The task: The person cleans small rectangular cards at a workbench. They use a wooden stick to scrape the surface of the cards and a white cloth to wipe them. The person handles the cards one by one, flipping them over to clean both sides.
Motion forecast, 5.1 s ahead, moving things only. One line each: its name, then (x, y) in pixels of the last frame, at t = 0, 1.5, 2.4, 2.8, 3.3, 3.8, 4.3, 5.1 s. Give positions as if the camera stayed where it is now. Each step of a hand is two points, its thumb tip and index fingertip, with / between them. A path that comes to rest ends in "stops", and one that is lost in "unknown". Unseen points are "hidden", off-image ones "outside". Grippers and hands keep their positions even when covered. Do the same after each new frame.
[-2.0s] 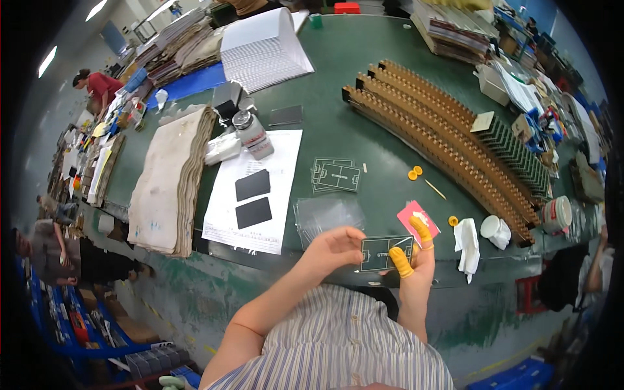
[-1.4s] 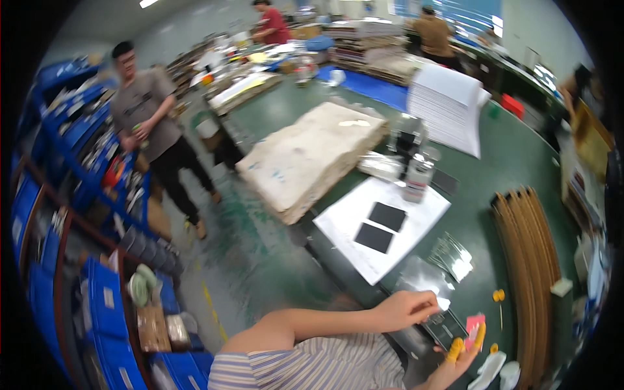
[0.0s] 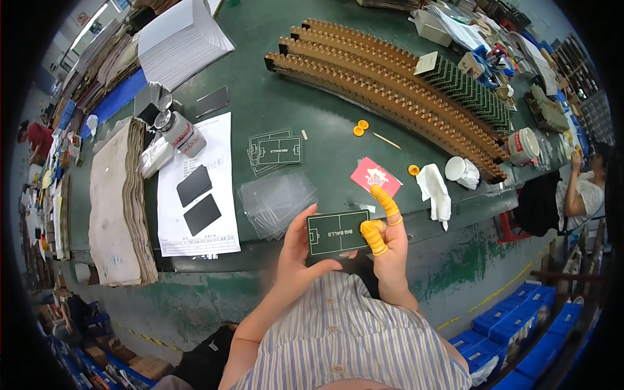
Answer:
green soccer-pitch card with cream back: (338, 232) (331, 236) (326, 239) (322, 241) (313, 244) (325, 234) stops
left hand: (344, 267)/(312, 208) (307, 244)/(311, 241) (312, 242)/(311, 238) (315, 243)/(312, 241) (310, 243)/(304, 237) (322, 231)/(316, 222) stops
right hand: (366, 226)/(375, 190) (386, 192)/(393, 176) (381, 189)/(394, 166) (375, 191)/(383, 172) (395, 226)/(402, 214) (405, 238)/(405, 228) (399, 188)/(399, 175) (396, 186)/(397, 175)

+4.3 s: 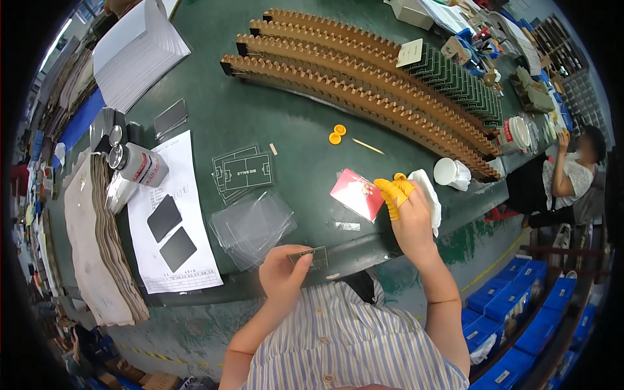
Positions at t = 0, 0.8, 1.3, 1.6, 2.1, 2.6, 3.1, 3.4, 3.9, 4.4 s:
green soccer-pitch card with cream back: (309, 259) (311, 260) (302, 259) (306, 256) (304, 257) (304, 267) (306, 271) (304, 269) stops
thin wooden stick: hidden hidden hidden hidden (367, 192) (344, 265) (339, 273) (338, 276) (330, 277) (328, 277)
left hand: (308, 257)/(301, 249) (309, 259)/(302, 249) (307, 263)/(302, 257) (300, 260)/(294, 255) (295, 262)/(289, 260) (307, 271)/(300, 274) (309, 279)/(301, 280) (305, 278)/(296, 281) (296, 275)/(286, 279) (297, 280)/(287, 282)
right hand: (386, 199)/(385, 186) (381, 196)/(383, 186) (376, 199)/(379, 190) (375, 199)/(377, 191) (375, 199)/(377, 191) (346, 270)/(359, 262) (342, 279)/(355, 273) (340, 282)/(353, 275) (335, 285)/(347, 278) (332, 286)/(345, 278)

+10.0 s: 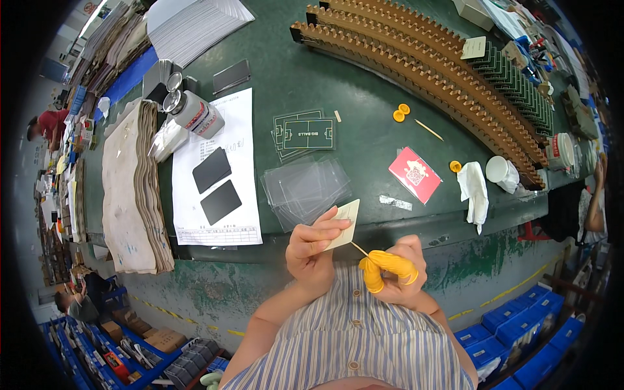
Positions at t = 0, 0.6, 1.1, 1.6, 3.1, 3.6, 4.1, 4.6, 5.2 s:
green soccer-pitch card with cream back: (342, 224) (342, 225) (343, 226) (356, 241) (369, 245) (370, 251) (368, 248) stops
thin wooden stick: (361, 250) (360, 250) (363, 251) (408, 199) hidden hidden hidden hidden hidden
left hand: (336, 236)/(324, 244) (337, 239)/(323, 244) (338, 236)/(323, 239) (351, 236)/(336, 230) (366, 250)/(356, 244) (367, 254)/(364, 247) (367, 253)/(363, 247) (367, 249)/(366, 243) (367, 251)/(369, 243)
right hand: (362, 266)/(372, 258) (360, 268)/(371, 257) (364, 270)/(375, 258) (402, 226)/(403, 214) (437, 190)/(448, 173) (407, 190)/(422, 170) (426, 190)/(435, 172) (438, 227)/(444, 206) (398, 246)/(395, 236)

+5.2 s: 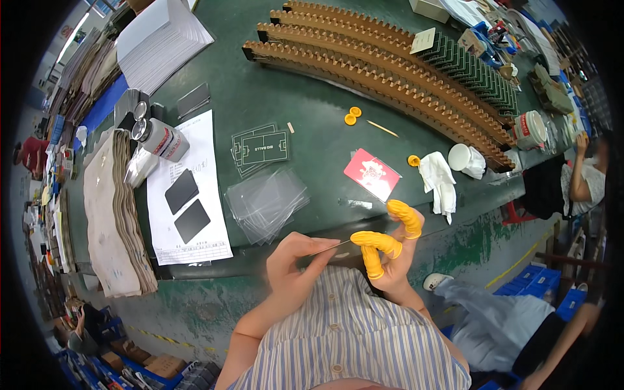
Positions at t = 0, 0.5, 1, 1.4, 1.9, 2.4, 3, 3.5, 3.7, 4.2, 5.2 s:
green soccer-pitch card with cream back: (330, 248) (328, 248) (330, 247) (331, 246) (330, 248) (327, 247) (323, 250) (322, 249) (322, 248) (332, 247) (342, 256)
left hand: (330, 254)/(329, 246) (329, 254)/(328, 247) (329, 254)/(325, 247) (330, 253)/(328, 247) (325, 253)/(318, 251) (325, 251)/(313, 250) (323, 252)/(311, 251) (321, 251)/(308, 250) (321, 251)/(307, 250) (317, 250)/(301, 252) (333, 258)/(322, 227)
right hand: (361, 246)/(355, 237) (361, 246)/(354, 236) (361, 244)/(354, 234) (363, 245)/(355, 237) (363, 244)/(356, 237) (361, 248)/(350, 241) (358, 249)/(344, 242) (358, 248)/(341, 241) (357, 248)/(341, 241) (369, 241)/(376, 222) (337, 269)/(356, 230)

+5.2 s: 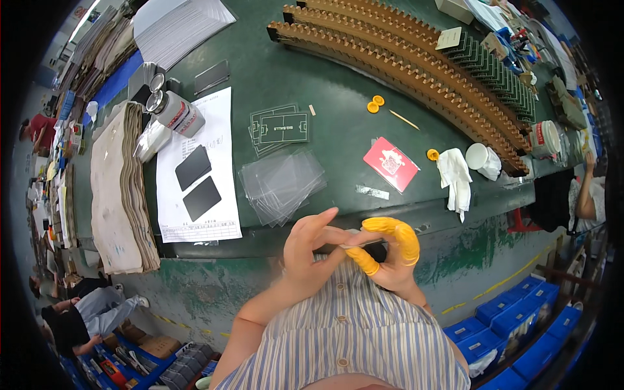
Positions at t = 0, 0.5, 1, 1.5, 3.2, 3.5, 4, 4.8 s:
green soccer-pitch card with cream back: (357, 244) (340, 235) (334, 232) (334, 231) (336, 233) (339, 232) (337, 225) (334, 227)
left hand: (347, 245)/(340, 212) (334, 241)/(325, 236) (327, 237)/(320, 234) (326, 236)/(319, 233) (325, 238)/(319, 235) (326, 238)/(318, 234) (325, 233)/(311, 229) (326, 226)/(310, 224)
right hand: (349, 256)/(374, 217) (368, 240)/(407, 210) (366, 234)/(367, 232) (365, 231)/(368, 229) (363, 234)/(370, 227) (363, 233)/(371, 226) (366, 228)/(379, 218) (409, 234)/(425, 188)

